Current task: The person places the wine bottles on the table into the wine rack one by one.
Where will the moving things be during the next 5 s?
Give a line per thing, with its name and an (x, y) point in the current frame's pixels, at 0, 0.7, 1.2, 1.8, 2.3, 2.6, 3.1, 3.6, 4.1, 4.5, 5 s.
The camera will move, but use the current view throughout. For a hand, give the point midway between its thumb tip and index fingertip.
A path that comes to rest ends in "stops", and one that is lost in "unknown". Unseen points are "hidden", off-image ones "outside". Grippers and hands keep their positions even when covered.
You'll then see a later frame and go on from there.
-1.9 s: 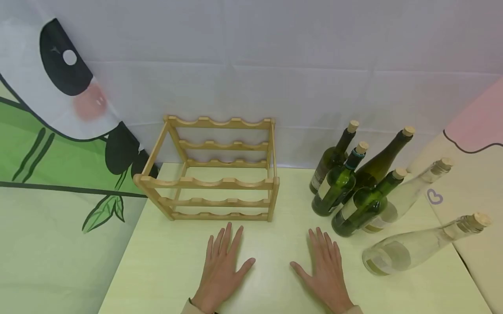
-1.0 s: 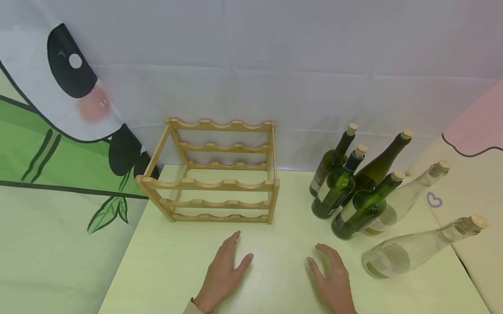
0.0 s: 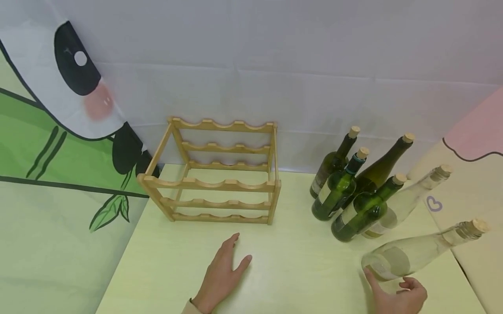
clear glass wine bottle with white and gold label: (415, 252) (408, 248) (377, 243) (348, 236) (338, 233) (330, 233) (319, 231) (312, 219) (305, 223) (299, 226) (291, 233)
left hand: (237, 243) (235, 244) (236, 243) (236, 244) (237, 243) (240, 243) (251, 251) (265, 260) (277, 261) (278, 261) (281, 262)
right hand: (375, 272) (368, 254) (343, 253) (320, 247) (310, 244) (304, 241) (298, 230) (291, 215) (296, 207) (300, 210) (292, 206)

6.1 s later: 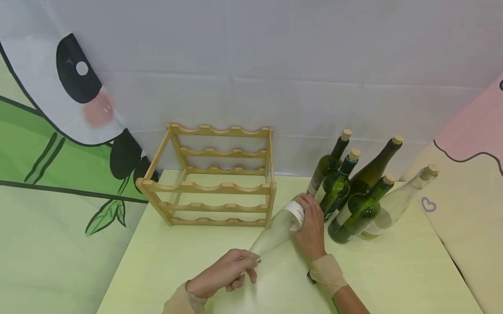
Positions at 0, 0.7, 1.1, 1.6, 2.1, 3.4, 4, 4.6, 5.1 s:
clear glass wine bottle with white and gold label: (273, 234) (268, 234) (265, 235) (258, 238) (248, 242) hidden (206, 244) (207, 242) (210, 241)
left hand: (254, 262) (235, 269) (227, 266) (218, 269) (211, 275) unknown
right hand: (287, 211) (285, 215) (286, 216) (291, 214) (294, 214) (289, 181) (274, 158) (262, 144) (262, 145)

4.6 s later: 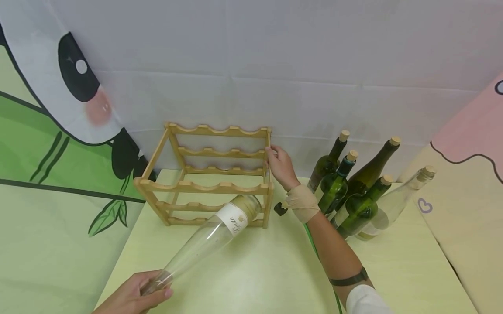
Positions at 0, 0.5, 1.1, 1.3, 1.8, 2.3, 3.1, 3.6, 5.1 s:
clear glass wine bottle with white and gold label: (205, 242) (208, 241) (212, 238) (219, 235) (228, 230) (236, 222) (243, 211) (246, 204) (247, 188)
left hand: (163, 289) (168, 291) (179, 289) (186, 289) (203, 287) (214, 276) (231, 265) (238, 258) (246, 237)

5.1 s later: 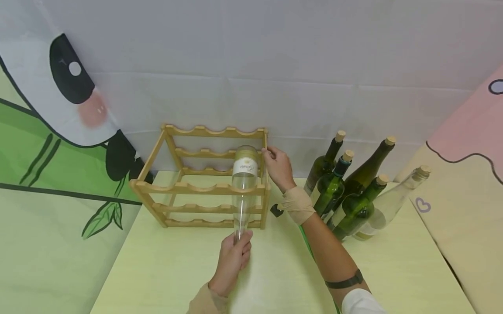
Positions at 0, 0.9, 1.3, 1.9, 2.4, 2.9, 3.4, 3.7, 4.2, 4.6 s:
left hand: (242, 238) (243, 226) (244, 225) (243, 228) (244, 226) (244, 223) (244, 223) (242, 220) (236, 217) (226, 219)
right hand: (257, 147) (257, 147) (257, 147) (257, 146) (257, 146) (257, 147) (257, 147) (260, 146) (281, 163) (293, 192)

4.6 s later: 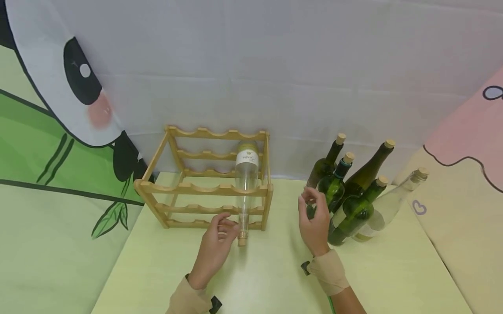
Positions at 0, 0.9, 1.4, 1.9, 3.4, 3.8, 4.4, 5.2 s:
green wine bottle with grey back label: (353, 215) (353, 215) (352, 214) (351, 212) (337, 216) (328, 220) (318, 221) (308, 223)
left hand: (229, 219) (223, 225) (223, 225) (223, 226) (226, 227) (229, 219) (259, 202) (267, 226)
right hand: (295, 193) (340, 228) (332, 225) (330, 223) (323, 231) (322, 230) (321, 226) (318, 226)

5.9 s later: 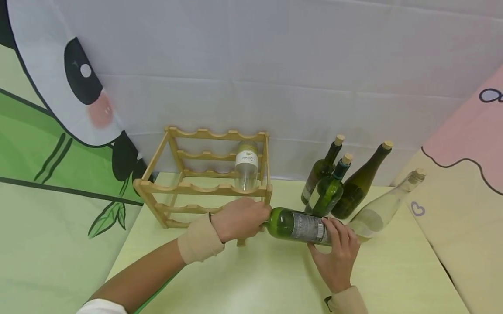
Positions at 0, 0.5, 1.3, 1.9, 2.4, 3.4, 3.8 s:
green wine bottle with grey back label: (299, 226) (297, 226) (282, 225) (267, 226) (251, 224) (202, 228) (185, 231)
left hand: (253, 222) (255, 223) (237, 225) (222, 224) (206, 225) (152, 243) (136, 252)
right hand: (309, 229) (309, 229) (320, 228) (287, 229) (264, 216) (272, 184) (265, 158)

